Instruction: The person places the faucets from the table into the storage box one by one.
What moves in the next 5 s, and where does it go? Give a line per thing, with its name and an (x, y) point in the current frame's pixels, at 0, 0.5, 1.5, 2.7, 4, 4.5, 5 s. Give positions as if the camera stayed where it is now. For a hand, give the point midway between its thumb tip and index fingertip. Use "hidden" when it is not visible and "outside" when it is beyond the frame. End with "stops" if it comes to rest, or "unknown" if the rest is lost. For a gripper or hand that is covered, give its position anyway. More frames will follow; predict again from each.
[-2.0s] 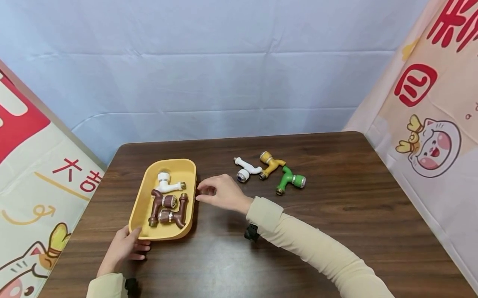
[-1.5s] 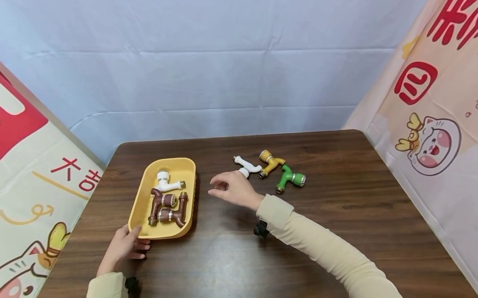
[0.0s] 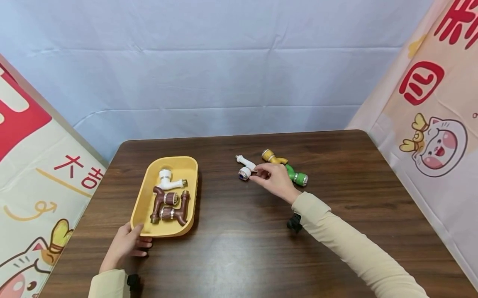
green faucet: (294, 175) (294, 175) (294, 175) (290, 176) (293, 171) (291, 169) (286, 168)
right hand: (257, 175) (268, 172) (291, 168) (301, 177) (306, 174) (304, 171) (300, 170)

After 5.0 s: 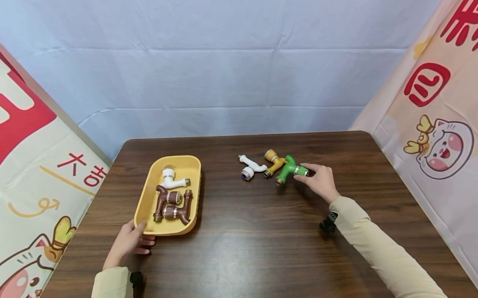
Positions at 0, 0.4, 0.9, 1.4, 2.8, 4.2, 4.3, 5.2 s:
green faucet: (291, 169) (286, 167) (282, 165) (274, 164) (246, 164) (193, 169) (189, 171) (174, 194)
right hand: (303, 170) (298, 170) (293, 167) (286, 166) (258, 164) (205, 169) (201, 169) (185, 189)

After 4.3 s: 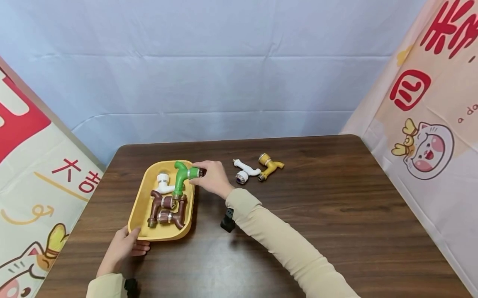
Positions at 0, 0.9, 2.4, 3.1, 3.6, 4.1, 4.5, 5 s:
green faucet: (184, 175) (169, 199) (174, 211) stops
right hand: (196, 173) (180, 193) (186, 194) (203, 184) (217, 180) (229, 174) (240, 170) (247, 168)

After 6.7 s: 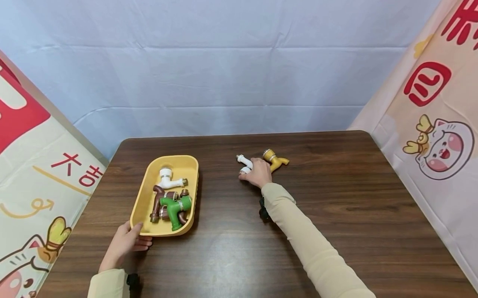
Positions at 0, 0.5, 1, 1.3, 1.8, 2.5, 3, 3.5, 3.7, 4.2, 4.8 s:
white faucet: (246, 164) (247, 163) (247, 159) (246, 156) (245, 153) (237, 150) (229, 148) (218, 146) (214, 146) (206, 148) (197, 148)
right hand: (251, 167) (252, 166) (252, 162) (251, 159) (249, 155) (240, 152) (233, 150) (223, 149) (219, 150) (211, 150) (203, 151)

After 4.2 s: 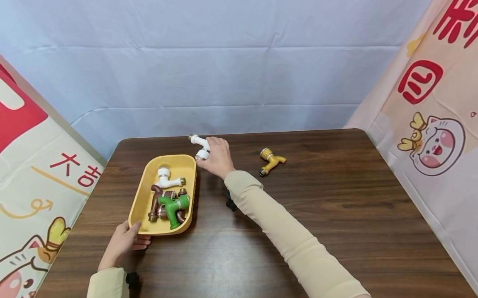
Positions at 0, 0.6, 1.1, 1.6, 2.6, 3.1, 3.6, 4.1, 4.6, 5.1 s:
white faucet: (202, 147) (194, 147) (187, 153) (180, 162) (177, 175) stops
right hand: (208, 149) (200, 150) (194, 156) (186, 166) (185, 167) (195, 160) (208, 156) (224, 153) (239, 152) (255, 150)

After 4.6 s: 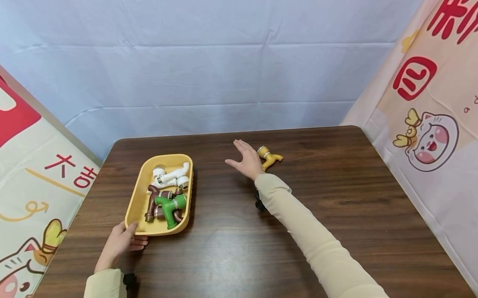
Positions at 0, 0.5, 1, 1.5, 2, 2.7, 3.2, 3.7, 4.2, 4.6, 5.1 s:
yellow faucet: (270, 158) (270, 158) (270, 158) (266, 157) (265, 156) (265, 156) (264, 156) (265, 151) (265, 147) (265, 144) (266, 141)
right hand: (236, 151) (252, 149) (263, 147) (268, 146) (269, 146) (266, 147) (266, 151) (266, 145) (267, 140) (269, 137) (270, 134)

